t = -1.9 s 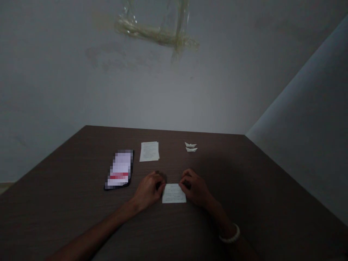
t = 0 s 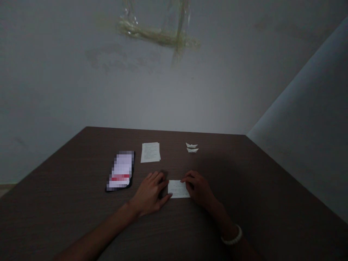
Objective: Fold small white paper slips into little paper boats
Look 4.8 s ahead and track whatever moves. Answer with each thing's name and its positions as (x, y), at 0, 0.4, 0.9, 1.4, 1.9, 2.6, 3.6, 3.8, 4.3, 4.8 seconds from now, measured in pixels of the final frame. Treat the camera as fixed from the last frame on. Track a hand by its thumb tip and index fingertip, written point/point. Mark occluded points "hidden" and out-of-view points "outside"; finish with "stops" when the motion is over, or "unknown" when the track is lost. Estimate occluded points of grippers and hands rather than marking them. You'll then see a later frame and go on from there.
small white printed paper slip: (178, 189) (176, 190) (173, 194) stops
left hand: (170, 195)/(170, 184) (168, 194)/(168, 184) (162, 190)/(170, 182) (162, 190)/(170, 181) (161, 190)/(170, 181) (162, 190)/(170, 182) (162, 191)/(171, 182) (162, 191)/(170, 182) (162, 191)/(171, 182) (167, 200)/(176, 188)
right hand: (188, 183)/(181, 183) (183, 187)/(178, 184) (178, 192)/(173, 187) (177, 193)/(171, 183) (177, 193)/(172, 185) (181, 194)/(175, 187) (187, 197)/(181, 191) (188, 198)/(183, 193) (192, 199)/(186, 195) (193, 200)/(186, 196)

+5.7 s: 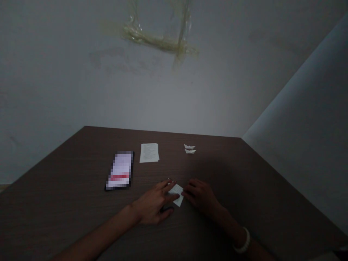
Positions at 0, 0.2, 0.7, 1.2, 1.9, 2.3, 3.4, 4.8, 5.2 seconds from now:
small white printed paper slip: (176, 193) (175, 194) (175, 193) (174, 193) (173, 195) (169, 190) (173, 180) (172, 177) (171, 178)
left hand: (170, 212)/(180, 197) (170, 204)/(177, 191) (168, 194)/(173, 186) (169, 195)/(174, 182) (169, 195)/(173, 187) (164, 185)/(168, 185) (166, 183)/(168, 182) (168, 188)/(171, 188) (169, 193)/(174, 192)
right hand: (184, 193)/(184, 192) (184, 193)/(180, 190) (185, 194)/(180, 188) (180, 199)/(180, 188) (179, 192)/(178, 188) (173, 187)/(173, 188) (181, 184)/(177, 185) (178, 179)/(177, 182) (176, 183)/(176, 182)

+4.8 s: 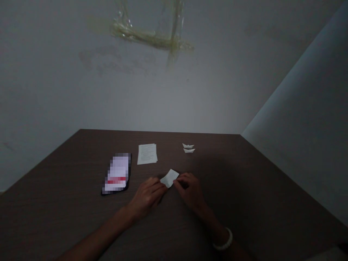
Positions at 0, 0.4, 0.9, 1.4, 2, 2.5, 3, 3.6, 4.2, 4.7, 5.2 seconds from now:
small white printed paper slip: (169, 179) (168, 179) (169, 185) (167, 190) (168, 190) (168, 192) (169, 192) (168, 189) (170, 191) (170, 193) (171, 195)
left hand: (164, 191)/(168, 191) (165, 196)/(171, 195) (162, 184)/(163, 179) (162, 183)/(163, 186) (163, 184)/(162, 189) (164, 186)/(161, 191) (163, 186)/(161, 191) (162, 183)/(162, 186) (167, 200)/(173, 188) (168, 200)/(173, 193) (168, 200)/(173, 196)
right hand: (176, 181)/(175, 184) (173, 185)/(173, 184) (176, 184)/(176, 183) (175, 186)/(176, 185) (174, 184)/(175, 185) (174, 184)/(175, 189) (175, 182)/(172, 183) (175, 187)/(174, 185) (177, 186)/(173, 185) (175, 187)/(174, 188) (175, 190)/(173, 188)

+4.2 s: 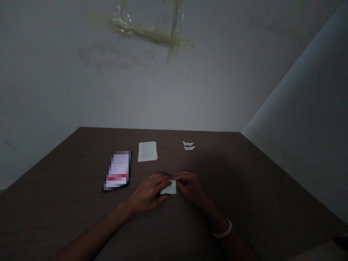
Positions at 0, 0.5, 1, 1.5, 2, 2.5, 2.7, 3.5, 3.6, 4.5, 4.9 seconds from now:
small white printed paper slip: (170, 187) (171, 189) (172, 191) (172, 191) (170, 191) (170, 192) (171, 193) (171, 193) (172, 193) (172, 195) (172, 196)
left hand: (167, 196)/(173, 184) (168, 196)/(173, 189) (169, 196)/(173, 192) (168, 197)/(172, 193) (167, 198)/(173, 189) (167, 197)/(174, 191) (167, 198)/(173, 192) (167, 198)/(171, 195) (167, 198)/(171, 195) (169, 200)/(168, 199) (169, 201)/(168, 200)
right hand: (177, 182)/(173, 181) (175, 183)/(174, 184) (175, 187)/(173, 185) (176, 188)/(174, 185) (176, 189)/(174, 185) (176, 191)/(174, 187) (176, 191)/(174, 187) (178, 200)/(174, 188) (178, 199)/(174, 188) (177, 198)/(174, 191) (177, 198)/(174, 192)

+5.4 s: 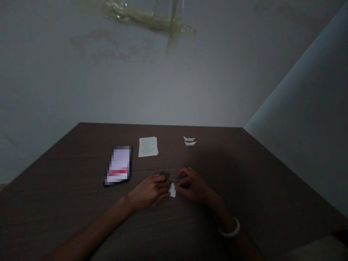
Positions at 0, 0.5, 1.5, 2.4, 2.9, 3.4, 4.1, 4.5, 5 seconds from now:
left hand: (169, 194)/(170, 194) (168, 194)/(171, 193) (167, 193)/(173, 192) (168, 192)/(171, 192) (167, 192)/(170, 192) (167, 192)/(171, 190) (164, 184)/(169, 180) stops
right hand: (177, 188)/(175, 188) (176, 187)/(176, 186) (178, 178)/(177, 178) (174, 179)/(176, 178) (178, 177)/(179, 177) (180, 177)/(179, 178) (175, 183)/(175, 182) (175, 184)/(173, 181) (176, 184)/(171, 179)

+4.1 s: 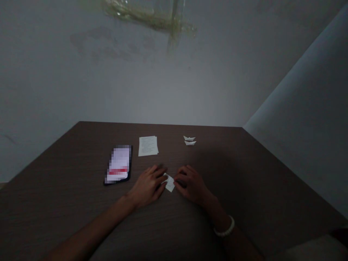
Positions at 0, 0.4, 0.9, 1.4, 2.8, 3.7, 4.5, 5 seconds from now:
left hand: (164, 184)/(169, 179) (165, 184)/(169, 179) (164, 184)/(169, 180) (165, 184)/(168, 178) (166, 184)/(167, 177) (166, 184)/(166, 178) (166, 189)/(168, 191) (166, 189)/(168, 191)
right hand: (175, 182)/(175, 181) (175, 183)/(173, 180) (176, 183)/(171, 178) (176, 184)/(170, 178) (175, 184)/(166, 173) (176, 183)/(174, 180) (174, 176)/(176, 174) (181, 172)/(180, 172)

